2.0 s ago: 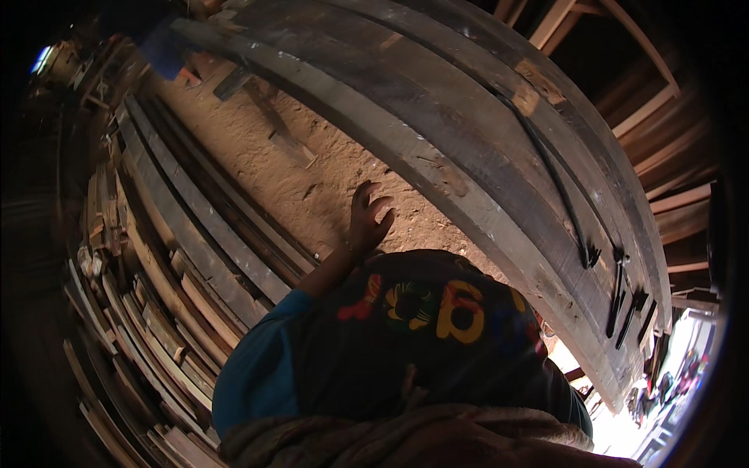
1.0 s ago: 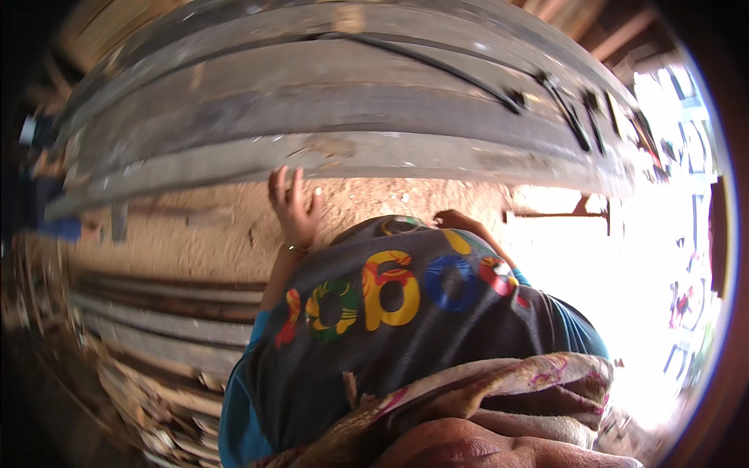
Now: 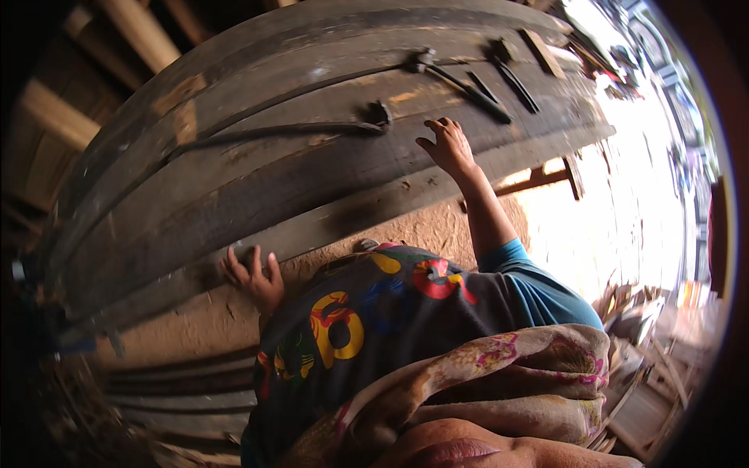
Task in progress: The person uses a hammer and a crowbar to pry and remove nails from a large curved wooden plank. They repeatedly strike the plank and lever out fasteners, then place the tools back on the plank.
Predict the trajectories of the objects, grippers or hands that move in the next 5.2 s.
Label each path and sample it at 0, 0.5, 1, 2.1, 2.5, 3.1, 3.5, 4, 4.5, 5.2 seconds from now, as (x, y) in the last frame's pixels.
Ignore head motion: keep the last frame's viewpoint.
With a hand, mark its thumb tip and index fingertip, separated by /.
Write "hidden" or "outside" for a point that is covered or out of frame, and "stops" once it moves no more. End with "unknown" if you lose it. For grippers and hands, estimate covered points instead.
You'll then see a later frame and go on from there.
black crowbar: (281, 129) (254, 140) (145, 172) (35, 330) (32, 359) (30, 346) (34, 321) (39, 330) (42, 322) (39, 319)
left hand: (270, 256)/(255, 247) (251, 339)/(239, 340) (221, 427)/(217, 428) (128, 367)/(126, 367) (108, 379)/(107, 378) (77, 349)/(72, 345) (62, 315)/(62, 310) stops
right hand: (420, 142)/(426, 123) (285, 133)/(287, 117) (177, 163)/(201, 160) unknown

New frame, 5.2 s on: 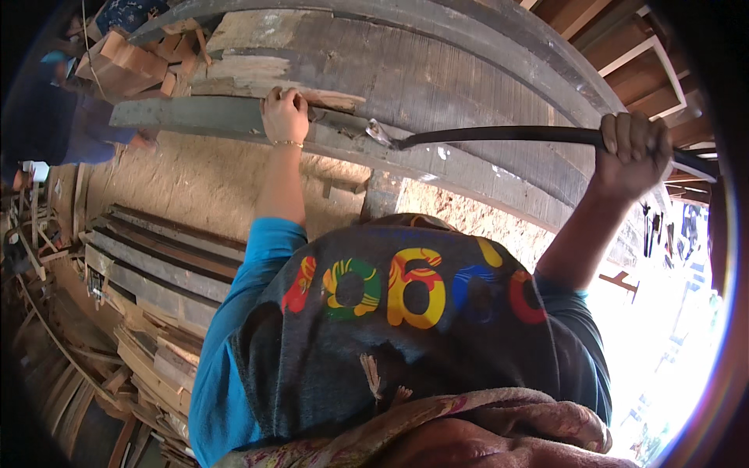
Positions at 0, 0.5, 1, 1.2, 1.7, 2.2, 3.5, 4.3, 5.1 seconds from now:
black crowbar: (544, 133) (519, 160) (507, 181) (520, 185) (528, 101) (536, 98) stops
rusty nail: hidden hidden hidden (386, 120) (385, 108) (566, 201) (523, 355) hidden hidden
left hand: (301, 96)/(295, 92) (304, 95)/(300, 91) (355, 114)/(356, 105) (373, 122)/(376, 116) (390, 122)/(388, 113) (556, 202)/(557, 192) (597, 258)/(610, 240) (619, 257)/(624, 244) (619, 257)/(621, 243)
right hand: (664, 137)/(653, 164) (615, 173)/(610, 188) (596, 208)/(587, 222) (608, 209)/(595, 222) (592, 125)/(580, 126) (576, 210)/(569, 204) (523, 339)/(521, 341) (525, 334)/(523, 336) (587, 285)/(583, 287)

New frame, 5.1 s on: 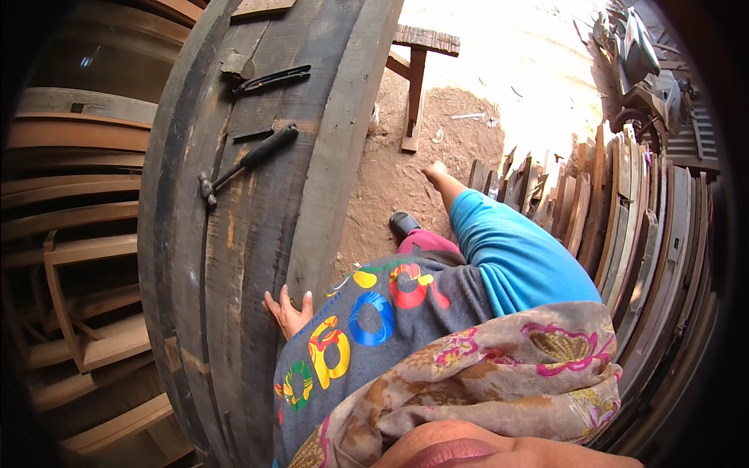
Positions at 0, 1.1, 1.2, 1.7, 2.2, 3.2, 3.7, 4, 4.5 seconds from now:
black metal pincers: (272, 81) (272, 81) (272, 81) (255, 89) (257, 122) (288, 406) (285, 438) (285, 455) outside
left hand: (310, 296)/(284, 287) (324, 294)/(282, 282) (327, 294)/(280, 283) (331, 291)/(276, 288) (328, 289)/(273, 288) (354, 423)/(347, 423) (386, 426)/(385, 427) (372, 436)/(371, 438) (361, 465)/(362, 467)
right hand: (420, 172)/(426, 174) (395, 120)/(394, 127) (371, 96)/(373, 99) (284, 85)/(282, 71) (276, 119)/(283, 118) (294, 384)/(277, 393) (287, 423)/(277, 431) (286, 442)/(278, 448) (286, 460)/(279, 463)

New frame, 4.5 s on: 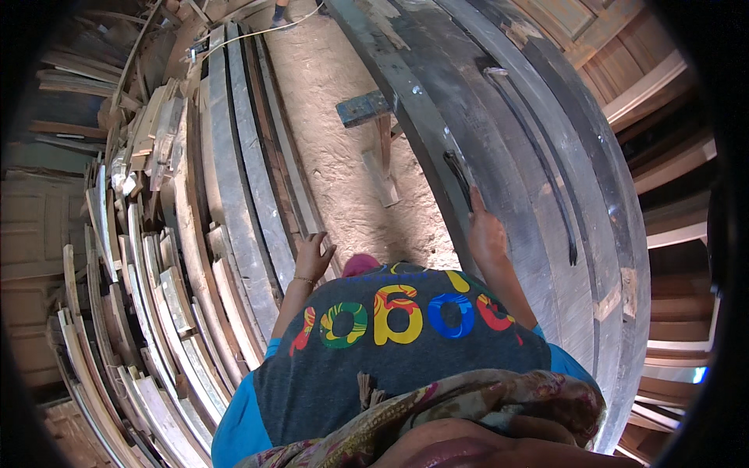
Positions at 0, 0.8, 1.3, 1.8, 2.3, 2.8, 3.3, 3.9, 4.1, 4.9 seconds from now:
black metal pincers: (460, 180) (396, 68) (360, 73) (364, 57) (363, 39) (363, 58) (358, 67) (369, 28) (371, 28) (373, 97)
long grey wooden plank: (468, 240) (468, 240) (468, 240) (468, 240) (388, 59) (418, 101) (415, 101) (402, 57) (402, 45) (414, 62)
left hand: (336, 248)/(327, 234) (297, 119)/(296, 110) (326, 92)/(325, 66) (352, 82)/(362, 80) outside outside outside (333, 25)/(364, 10) (338, 27)/(364, 8) (340, 28)/(363, 14)
right hand: (473, 218)/(476, 188) (404, 92)/(407, 69) (370, 90)/(377, 82) (356, 53)/(367, 48) (385, 40)/(376, 53) (387, 66)/(377, 75) (385, 84)/(376, 84) (373, 27)/(388, 49) (378, 25)/(390, 48) (379, 127)/(379, 109)

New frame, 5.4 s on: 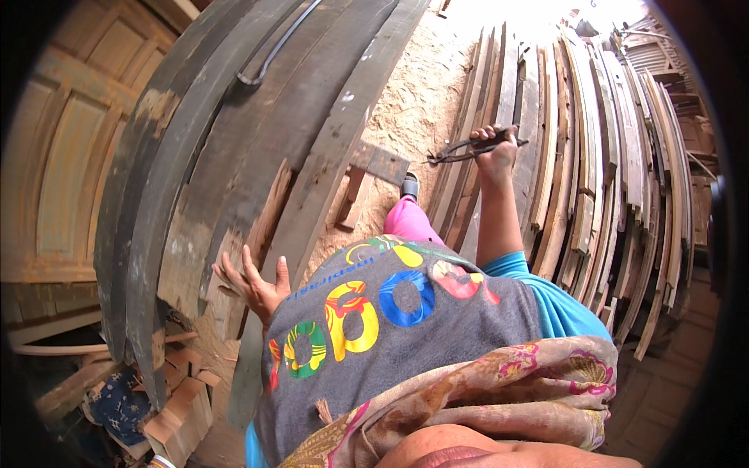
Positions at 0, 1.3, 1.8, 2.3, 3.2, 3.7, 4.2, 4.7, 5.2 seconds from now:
black metal pincers: (472, 147) (507, 73) (499, 25) (488, 9) outside stops
small rusty nail: (426, 161) (488, 59) (479, 2) outside outside hidden hidden hidden hidden
left hand: (284, 259)/(246, 245) (473, 44)/(452, 34) (477, 1)/(478, 3) outside outside outside outside outside outside
right hand: (512, 126)/(495, 127) (542, 50)/(531, 48) (530, 10)/(517, 4) outside outside outside outside outside/(465, 5) (481, 14)/(484, 19)

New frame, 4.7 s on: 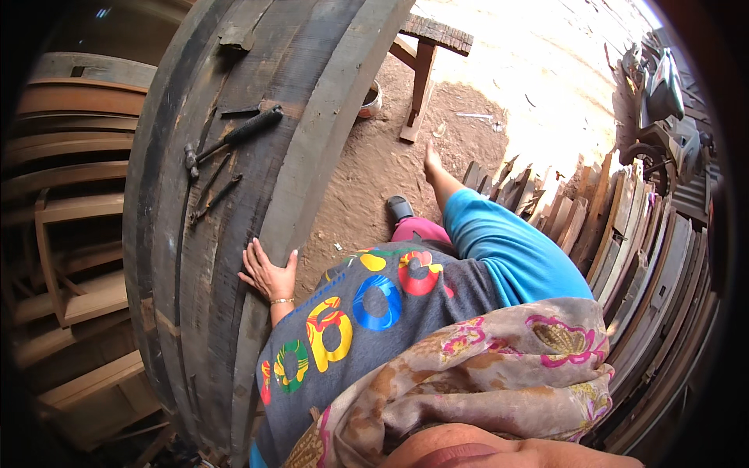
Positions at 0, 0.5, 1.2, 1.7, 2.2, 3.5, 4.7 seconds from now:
long grey wooden plank: (281, 240) (281, 240) (296, 254) (280, 251) (279, 262) (295, 255) (318, 262)
left hand: (294, 253)/(254, 238) (280, 301)/(241, 290) (295, 317)/(258, 315) (250, 359)/(255, 358) (238, 357)/(247, 349) (243, 354)/(261, 359) (249, 373)/(258, 361)
right hand: (429, 142)/(432, 151) (450, 196)/(457, 198) (281, 251)/(316, 225) (276, 238)/(314, 212) (281, 227)/(325, 197) (309, 206)/(302, 199) (325, 216)/(318, 203)

